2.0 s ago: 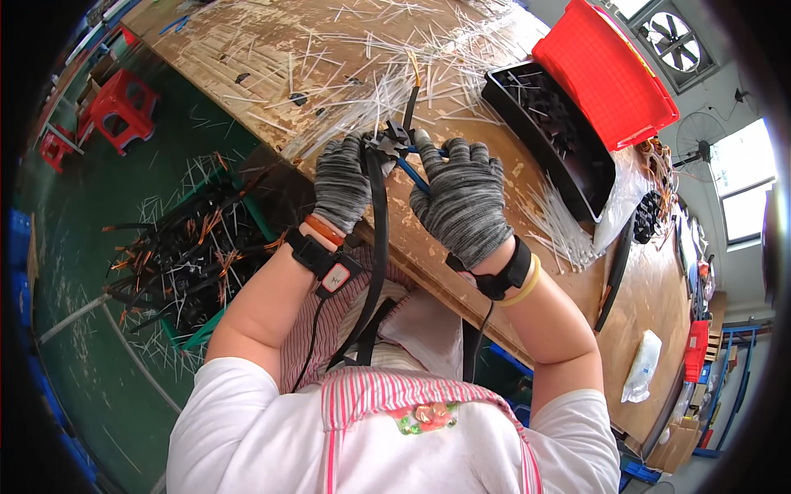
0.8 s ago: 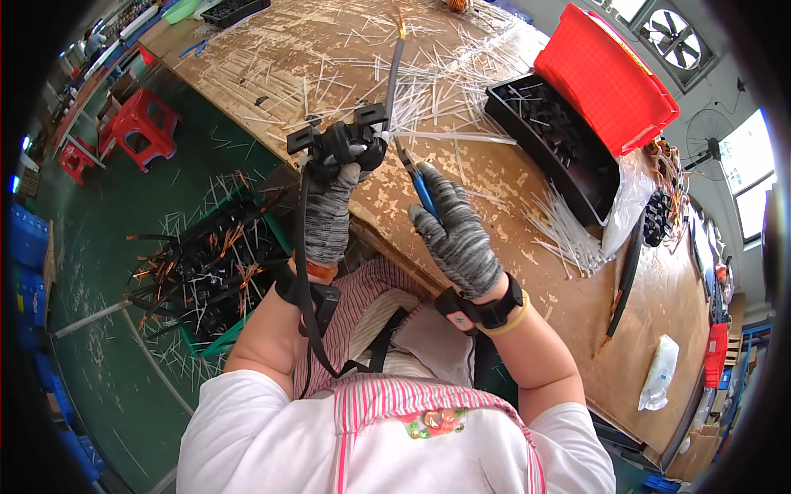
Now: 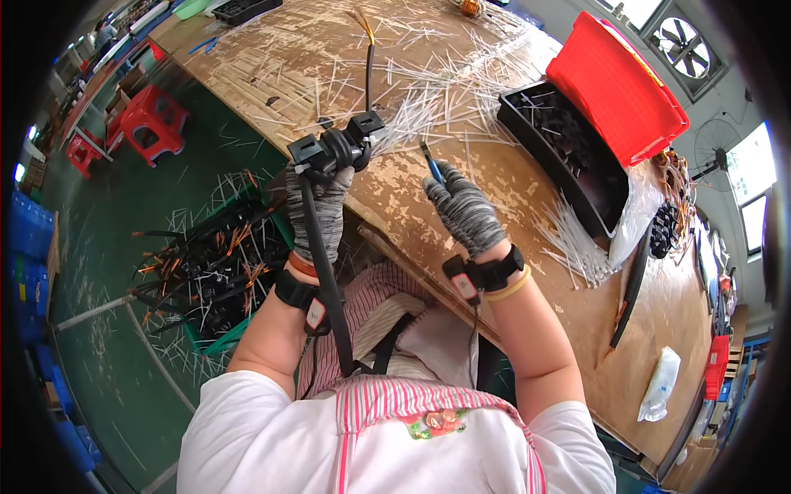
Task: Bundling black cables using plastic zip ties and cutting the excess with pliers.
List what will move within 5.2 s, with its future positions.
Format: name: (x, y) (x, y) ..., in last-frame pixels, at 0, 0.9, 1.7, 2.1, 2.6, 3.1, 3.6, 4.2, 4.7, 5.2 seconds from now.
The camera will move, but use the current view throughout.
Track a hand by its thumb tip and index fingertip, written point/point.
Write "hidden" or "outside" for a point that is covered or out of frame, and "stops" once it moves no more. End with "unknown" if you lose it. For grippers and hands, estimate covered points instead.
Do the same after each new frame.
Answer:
blue-handled cutting pliers: (433, 164) (445, 190) stops
black cable assembly with copper ends: (336, 148) (654, 225) (657, 245) (656, 242) (654, 248) (666, 249) stops
left hand: (349, 173)/(323, 156) (457, 211)/(465, 161) (402, 205)/(402, 177) (401, 205)/(401, 181) (409, 208)/(410, 185) (381, 222)/(382, 204) (255, 289)/(242, 281) (257, 278)/(251, 268) (255, 293)/(239, 275) (251, 290)/(250, 283)
right hand: (425, 181)/(428, 178) (646, 258)/(617, 244) (650, 241)/(652, 248) (648, 226)/(658, 223) (638, 255)/(649, 261) (619, 275)/(628, 257) (538, 271)/(542, 240) (492, 283)/(490, 261) (488, 274)/(486, 259) (485, 272)/(482, 258)

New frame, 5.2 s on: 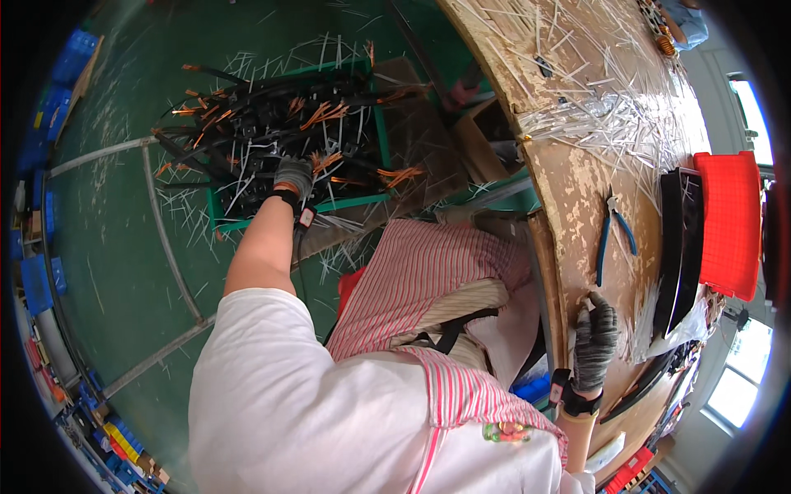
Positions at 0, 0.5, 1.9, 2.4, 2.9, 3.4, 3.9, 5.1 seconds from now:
blue-handled cutting pliers: (613, 224) (613, 224) (613, 224) (613, 224) (613, 224) (613, 224) (613, 224) (627, 184)
black cable assembly with copper ends: hidden (308, 189) (646, 26) (630, 76) (556, 59) (624, 55) (606, 137) (585, 134)
black cable assembly with copper ends: hidden (293, 192) (632, 34) (627, 73) stops
left hand: (307, 175)/(308, 166) (328, 201)/(324, 184) unknown
right hand: (586, 313)/(590, 298) (587, 308)/(592, 295) (588, 319)/(587, 309) (591, 316)/(591, 305) (591, 313)/(590, 303) (598, 313)/(602, 297) (583, 257)/(626, 224) (609, 212)/(631, 181)

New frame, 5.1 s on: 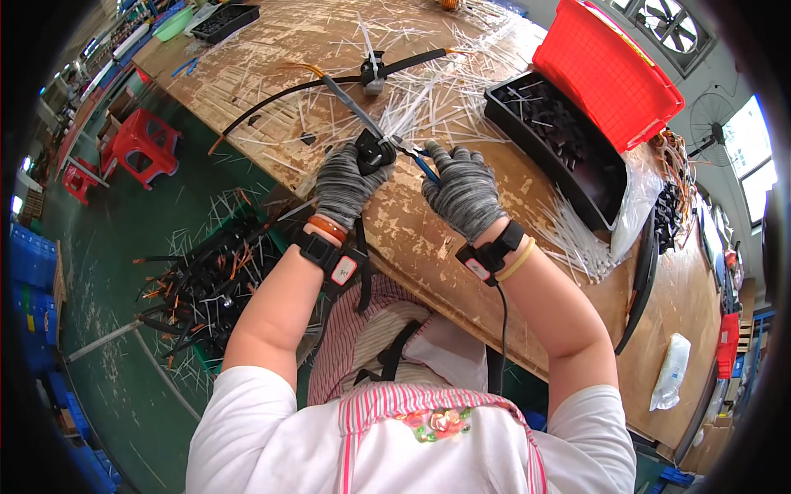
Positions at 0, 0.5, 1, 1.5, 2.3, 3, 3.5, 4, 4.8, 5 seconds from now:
blue-handled cutting pliers: (417, 157) (412, 151) (429, 184) (444, 192) (428, 188) (395, 160) (418, 161) (434, 165) stops
black cable assembly with copper ends: (374, 151) (375, 152) (410, 193) (423, 233) (374, 183) (361, 164) (358, 174) (492, 240) (662, 258) (662, 242)
left hand: (390, 167)/(373, 150) (392, 167)/(373, 154) (397, 194)/(408, 164) (389, 290)/(385, 261) (387, 200)/(367, 176) (375, 183)/(357, 167) (374, 188)/(348, 159) (454, 248)/(492, 203) (418, 221)/(417, 198) (419, 221)/(420, 201)
right hand: (428, 188)/(432, 147) (413, 168)/(416, 163) (435, 164)/(416, 176) (432, 226)/(411, 201) (447, 209)/(442, 169) (408, 174)/(401, 153) (418, 165)/(427, 136) (540, 225)/(541, 212) (657, 250)/(658, 261) (662, 224)/(667, 209)

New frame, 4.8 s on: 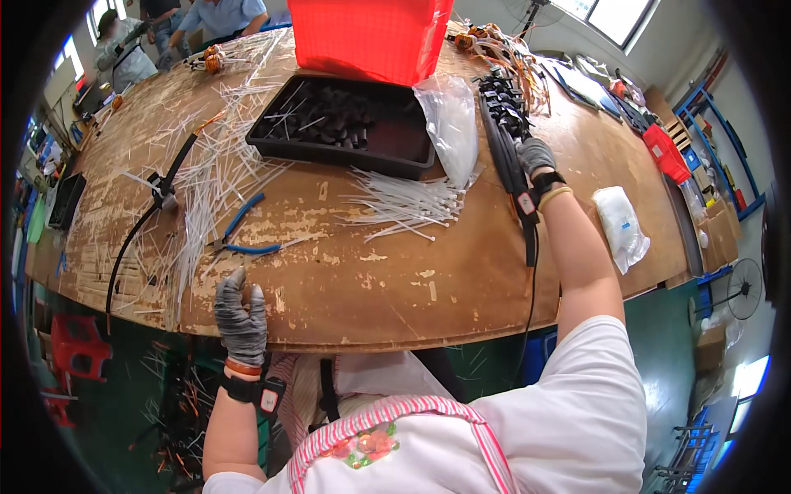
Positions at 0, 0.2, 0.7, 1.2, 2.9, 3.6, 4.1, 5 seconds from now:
blue-handled cutting pliers: (241, 233) (241, 233) (241, 233) (241, 233) (241, 233) (243, 232) (232, 243) (227, 257)
black cable assembly with copper ends: (524, 140) (511, 127) stops
black cable assembly with copper ends: (163, 191) (163, 191) (163, 191) (163, 191) (174, 271) (208, 266) (203, 268) (202, 269)
left hand: (254, 290)/(241, 273) (255, 290)/(244, 274) (255, 290)/(247, 276) (159, 267)/(139, 257) (191, 284)/(163, 258) (224, 284)/(200, 274) (222, 284)/(197, 274) (223, 285)/(196, 268)
right hand: (513, 137)/(524, 144) (497, 112)/(496, 94) (489, 116)/(491, 92) (421, 209)/(412, 197) (303, 280)/(293, 281) (270, 248)/(246, 203) (248, 256)/(246, 231) (250, 269)/(233, 229)

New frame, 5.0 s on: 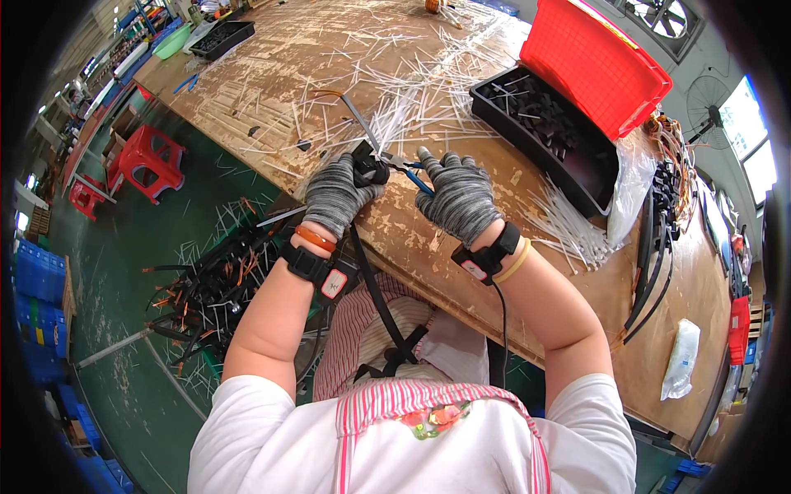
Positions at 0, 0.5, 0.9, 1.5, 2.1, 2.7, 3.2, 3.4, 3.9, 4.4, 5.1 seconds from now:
blue-handled cutting pliers: (410, 173) (405, 173) (428, 165) (423, 176) (425, 191) (418, 186) (397, 177) (392, 171) (412, 170) (452, 173) (452, 173)
black cable assembly with copper ends: (368, 167) (368, 167) (365, 170) (423, 226) (362, 209) (350, 189) (356, 182) (354, 184) (353, 188) (403, 215) (710, 221)
left hand: (382, 193)/(361, 163) (381, 192)/(359, 171) (375, 196)/(355, 163) (405, 221)/(429, 197) (413, 238)/(392, 196) (360, 204)/(343, 176) (370, 198)/(353, 181) (365, 199)/(351, 182) (369, 198)/(350, 184) (386, 220)/(392, 192) (434, 246)/(442, 217)
right hand: (422, 197)/(427, 154) (413, 195)/(415, 156) (422, 173)/(414, 175) (424, 197)/(398, 193) (399, 214)/(400, 175) (428, 206)/(426, 168) (410, 195)/(401, 153) (405, 185)/(397, 158) (417, 178)/(423, 163) (420, 213)/(396, 178) (706, 230)/(705, 225)

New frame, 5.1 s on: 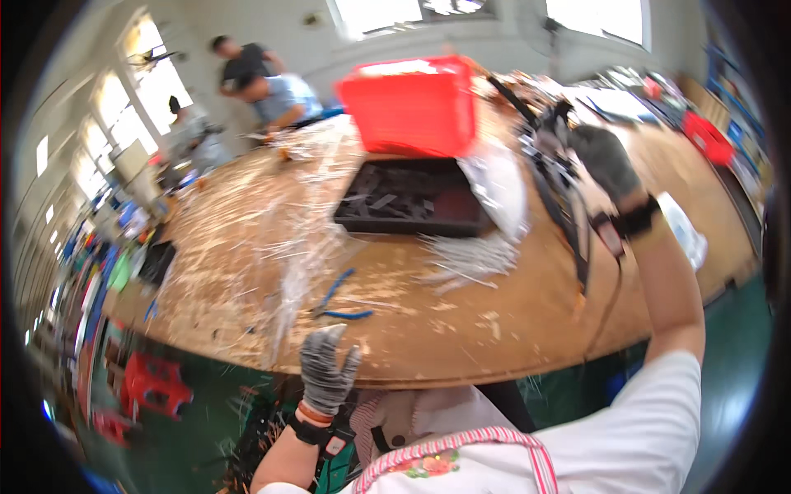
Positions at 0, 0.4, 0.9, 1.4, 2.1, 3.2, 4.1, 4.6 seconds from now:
black cable assembly with copper ends: (562, 133) (602, 171) (571, 185) (566, 183) (555, 181) (530, 168) stops
left hand: (360, 351)/(348, 330) (378, 339)/(366, 323) (375, 341)/(366, 328) (374, 339)/(368, 329) (382, 336)/(376, 328) (385, 339)/(378, 330) stops
right hand: (563, 145)/(562, 142) (592, 169)/(597, 171) (560, 182)/(564, 177) (541, 179)/(549, 165) (544, 188)/(540, 150) (662, 132)/(621, 92) (706, 254)/(692, 169) unknown

